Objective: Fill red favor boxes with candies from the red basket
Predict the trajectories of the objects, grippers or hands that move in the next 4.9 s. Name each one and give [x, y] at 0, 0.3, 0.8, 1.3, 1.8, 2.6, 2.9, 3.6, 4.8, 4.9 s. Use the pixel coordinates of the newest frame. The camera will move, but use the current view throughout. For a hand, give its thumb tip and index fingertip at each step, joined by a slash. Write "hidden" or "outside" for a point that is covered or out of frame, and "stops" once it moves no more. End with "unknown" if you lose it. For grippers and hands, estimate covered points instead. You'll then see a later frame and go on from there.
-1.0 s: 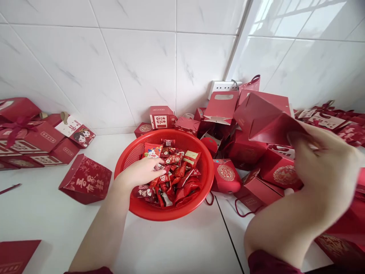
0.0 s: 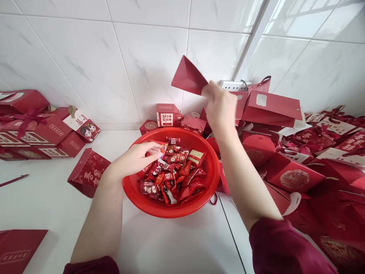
red favor box with cartoon couple flap: [191, 78] [181, 109] [185, 111] stops
rounded red favor box with red cord: [258, 148] [258, 148] [254, 152] [213, 153] [170, 148] [174, 167] [172, 176] [165, 163] [171, 160] [173, 161]
left hand: [164, 153]/[166, 149] [165, 158]/[167, 153] [166, 160]/[168, 155] [160, 147]/[162, 145] [177, 165]/[166, 121] [176, 170]/[175, 172] [176, 183]/[172, 187] [161, 167]/[157, 171] [166, 168]/[164, 173] [166, 167]/[164, 173]
right hand: [213, 95]/[204, 85] [197, 119]/[192, 113] [261, 146]/[261, 135] [243, 155]/[238, 158] [187, 168]/[182, 167] [181, 169]/[183, 175] [183, 179]/[183, 187] [190, 169]/[184, 165] [186, 171]/[182, 175] [185, 170]/[182, 174]

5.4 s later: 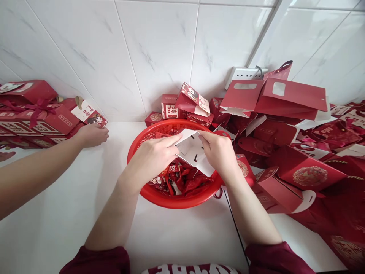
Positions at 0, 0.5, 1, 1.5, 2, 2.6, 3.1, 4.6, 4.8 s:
rounded red favor box with red cord: [193, 149] [174, 141] [150, 121] [159, 128] [156, 126] [161, 131] [175, 150] [143, 128] [144, 129]
left hand: [175, 154]/[176, 160] [166, 142]/[169, 127] [149, 123]/[143, 113] [155, 131]/[148, 121] [153, 130]/[145, 121] [156, 133]/[150, 122] [167, 147]/[173, 132] [134, 134]/[134, 122] [135, 135]/[136, 122]
right hand: [201, 138]/[194, 132] [197, 140]/[190, 129] [210, 141]/[205, 142] [183, 150]/[183, 146] [188, 142]/[186, 138] [182, 161]/[175, 162] [184, 137]/[166, 136] [178, 183]/[171, 181] [185, 171]/[182, 177]

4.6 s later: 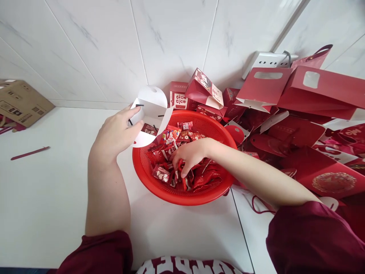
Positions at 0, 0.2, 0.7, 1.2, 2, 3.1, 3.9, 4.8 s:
rounded red favor box with red cord: [151, 116] [151, 117] [158, 123] [159, 124] [159, 124] [156, 120] [158, 125] [166, 137]
left hand: [141, 122]/[141, 109] [142, 123]/[143, 109] [148, 126]/[151, 114] [149, 127]/[152, 113] [150, 127]/[153, 113] [148, 122]/[149, 107] [147, 127]/[150, 113] [158, 134]/[165, 120]
right hand: [185, 176]/[177, 174] [193, 166]/[189, 171] [173, 170]/[164, 177] [182, 171]/[181, 170] [180, 182]/[174, 185] [190, 144]/[184, 146] [166, 175]/[164, 175] [197, 126]/[185, 127]

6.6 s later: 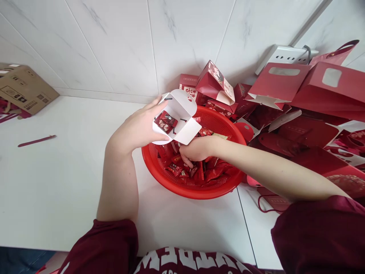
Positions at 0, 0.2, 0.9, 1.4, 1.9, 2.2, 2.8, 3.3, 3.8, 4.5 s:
rounded red favor box with red cord: [174, 119] [172, 118] [175, 122] [176, 122] [181, 117] [190, 110] [188, 112] [185, 114] [195, 133] [200, 125]
bright red wrapped candy: hidden hidden hidden hidden hidden hidden hidden [177, 172] [187, 137] hidden
left hand: [171, 139]/[170, 101] [170, 139]/[170, 99] [170, 141]/[174, 105] [172, 141]/[176, 106] [174, 137]/[179, 101] [182, 134]/[181, 97] [181, 133]/[179, 97] [179, 131]/[175, 99] [188, 145]/[193, 116] [169, 119]/[171, 89]
right hand: [196, 156]/[192, 169] [199, 167]/[194, 175] [185, 163]/[175, 158] [186, 164]/[178, 157] [185, 167]/[183, 164] [182, 171]/[173, 162] [184, 170]/[170, 161] [182, 170]/[182, 174] [219, 110]/[215, 94] [217, 140]/[213, 129]

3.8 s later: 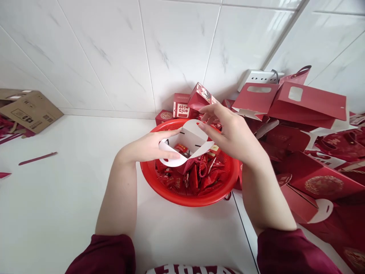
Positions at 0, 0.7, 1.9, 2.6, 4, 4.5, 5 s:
rounded red favor box with red cord: [185, 145] [192, 136] [183, 151] [129, 108] [110, 116] [116, 113] [116, 113]
left hand: [182, 155]/[186, 130] [166, 133]/[166, 108] [181, 159]/[189, 139] [129, 118]/[116, 95] [124, 118]/[116, 110] [143, 108]/[138, 101] [163, 121]/[160, 110]
right hand: [204, 125]/[201, 113] [208, 149]/[204, 140] [189, 164]/[179, 147] [214, 148]/[205, 131] [214, 141]/[208, 139] [215, 139]/[209, 138] [218, 140]/[211, 137]

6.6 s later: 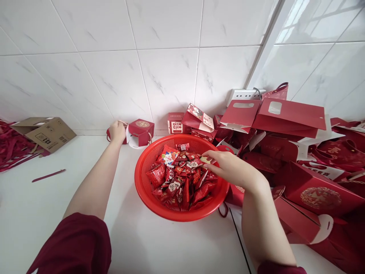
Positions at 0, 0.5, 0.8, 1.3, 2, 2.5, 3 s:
rounded red favor box with gold cord: [140, 132] [171, 167] [175, 168] [179, 166] [177, 162] [181, 156] [181, 153]
left hand: [125, 121]/[127, 122] [155, 138]/[161, 140] [167, 146]/[171, 157] [183, 171]/[178, 153] [169, 160]/[158, 167] [168, 155]/[156, 161] [175, 154]/[184, 138]
right hand: [205, 163]/[201, 158] [190, 178]/[190, 177] [185, 178]/[187, 175] [186, 169]/[193, 172] [197, 159]/[198, 161] [198, 153]/[205, 162] [197, 153]/[206, 161]

